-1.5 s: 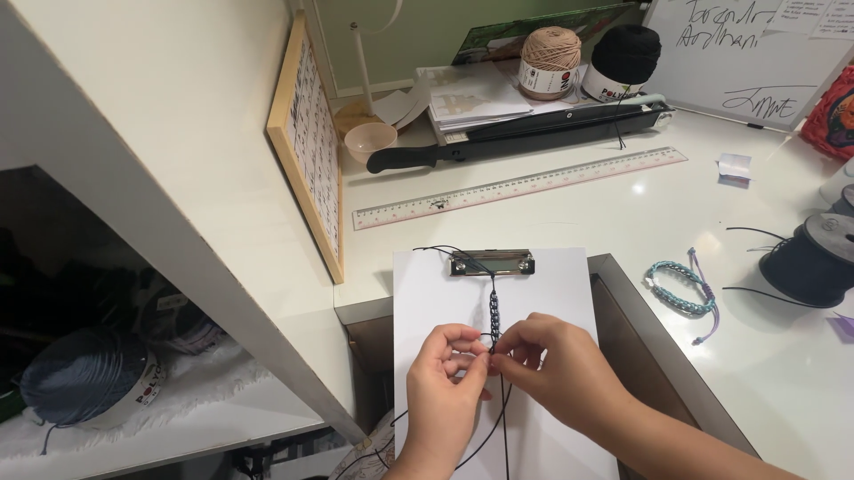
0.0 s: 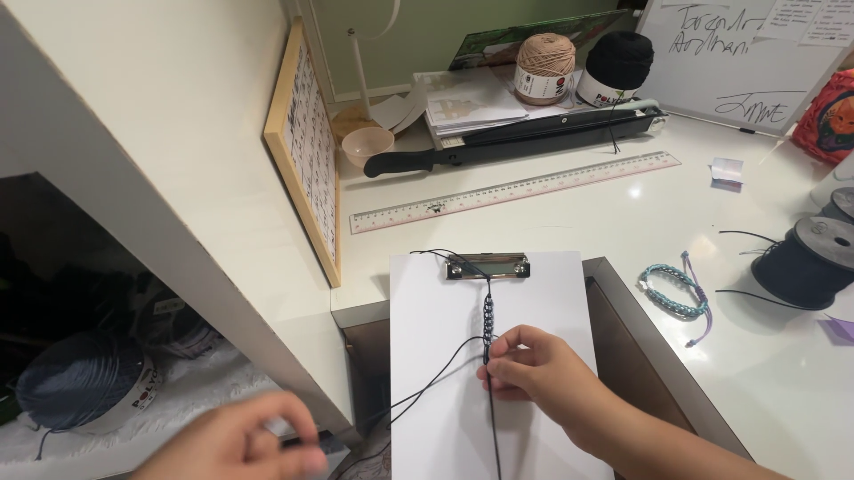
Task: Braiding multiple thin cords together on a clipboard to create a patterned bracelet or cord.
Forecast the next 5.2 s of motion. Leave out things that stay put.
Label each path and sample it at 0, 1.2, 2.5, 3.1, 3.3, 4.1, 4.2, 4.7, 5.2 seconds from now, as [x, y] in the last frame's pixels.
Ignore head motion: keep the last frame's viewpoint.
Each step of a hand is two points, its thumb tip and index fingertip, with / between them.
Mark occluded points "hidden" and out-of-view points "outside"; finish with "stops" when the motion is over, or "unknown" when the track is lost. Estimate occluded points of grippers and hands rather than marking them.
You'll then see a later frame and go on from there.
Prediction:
right hand: [492, 362]/[495, 363] [488, 352]/[506, 341] [498, 346]/[515, 338] [493, 353]/[507, 342] [493, 355]/[506, 342] [486, 352]/[496, 340] [485, 350]/[497, 339] [488, 349]/[503, 332] [485, 351]/[498, 329]

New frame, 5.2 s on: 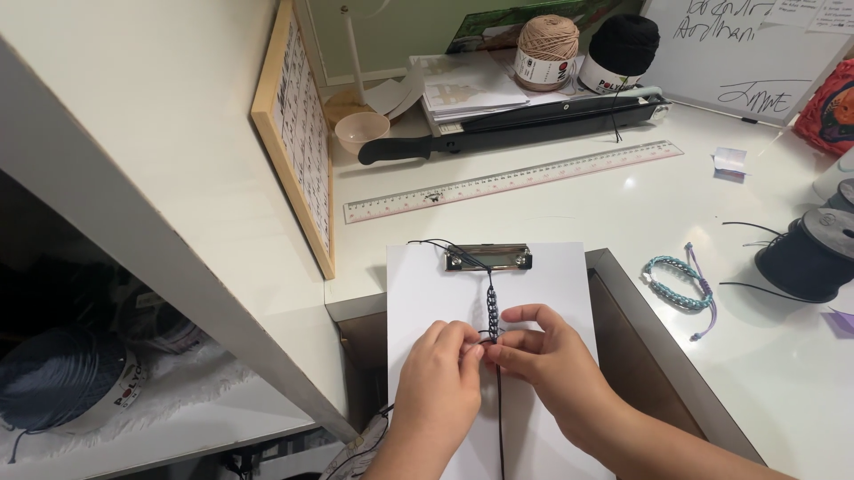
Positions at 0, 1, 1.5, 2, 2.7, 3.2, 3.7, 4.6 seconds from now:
left hand: [474, 349]/[476, 346] [470, 341]/[480, 341] [486, 342]/[498, 352] [485, 340]/[495, 346] [494, 335]/[498, 348] stops
right hand: [489, 346]/[501, 322] [496, 347]/[503, 319] [491, 364]/[504, 327] [505, 348]/[511, 322] [507, 346]/[515, 316] [536, 342]/[536, 349] [531, 345]/[516, 311] [519, 319]/[509, 328]

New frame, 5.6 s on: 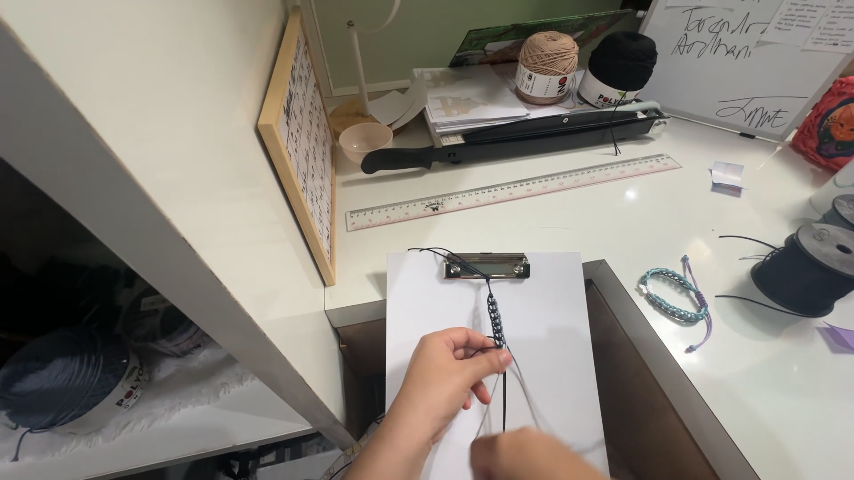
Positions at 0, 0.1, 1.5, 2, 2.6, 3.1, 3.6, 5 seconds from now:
left hand: [508, 355]/[499, 357] [508, 363]/[498, 354] [486, 353]/[471, 342] [483, 366]/[494, 364] [493, 354]/[499, 362] [490, 351]/[499, 357] [483, 350]/[495, 360] [500, 357]/[502, 367]
right hand: outside outside [499, 355]/[512, 367] [499, 357]/[512, 369] [504, 359]/[512, 372] [503, 359]/[504, 362] [507, 355]/[503, 361] [679, 433]/[673, 451]

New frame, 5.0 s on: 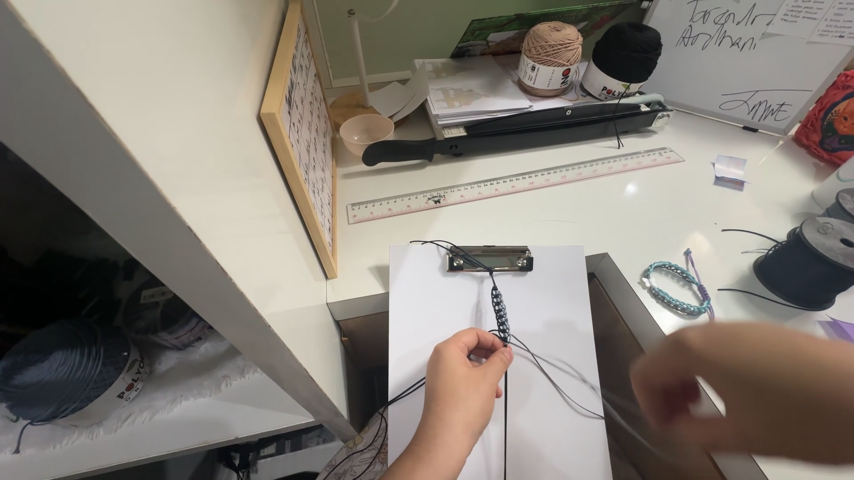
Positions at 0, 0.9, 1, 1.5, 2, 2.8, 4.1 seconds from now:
left hand: [505, 349]/[507, 359] [503, 347]/[509, 358] [503, 347]/[509, 358] [504, 348]/[508, 358] [499, 373]/[500, 368] [494, 359]/[501, 367] [486, 368]/[493, 373]
right hand: [686, 423]/[679, 442] [517, 343]/[520, 358] [520, 341]/[524, 355] [522, 369]/[523, 377] [507, 364]/[513, 364] [514, 357]/[510, 356] [526, 337]/[538, 333]

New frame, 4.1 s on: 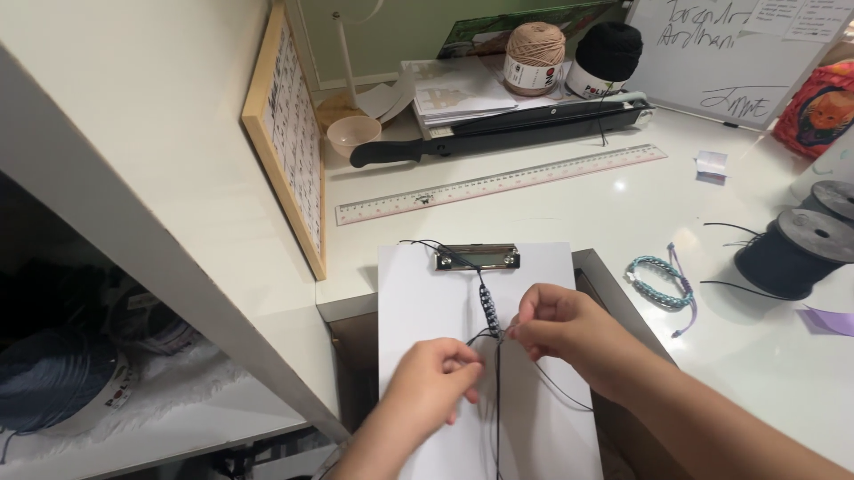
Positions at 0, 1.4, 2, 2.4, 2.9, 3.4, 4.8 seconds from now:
left hand: [474, 366]/[481, 371] [503, 348]/[510, 361] [500, 346]/[513, 358] [497, 347]/[510, 360] [498, 348]/[513, 357] [495, 339]/[495, 356] [492, 342]/[496, 358]
right hand: [513, 334]/[524, 330] [535, 343]/[524, 352] [523, 337]/[520, 361] [735, 326]/[722, 354] [511, 344]/[504, 352] [507, 346]/[507, 355] [508, 353]/[511, 360]

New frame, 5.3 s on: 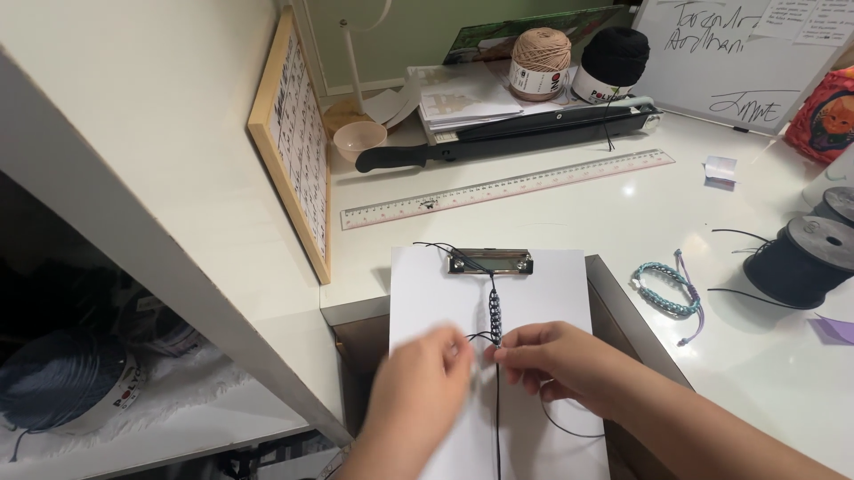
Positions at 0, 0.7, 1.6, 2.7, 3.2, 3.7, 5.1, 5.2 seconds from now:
left hand: [468, 355]/[471, 363] [481, 335]/[485, 344] unknown
right hand: [498, 360]/[510, 368] [496, 347]/[511, 353] [488, 382]/[513, 379] [503, 383]/[505, 360] [517, 373]/[513, 351] [515, 397]/[520, 399] [503, 359]/[508, 364] [502, 362]/[500, 363]

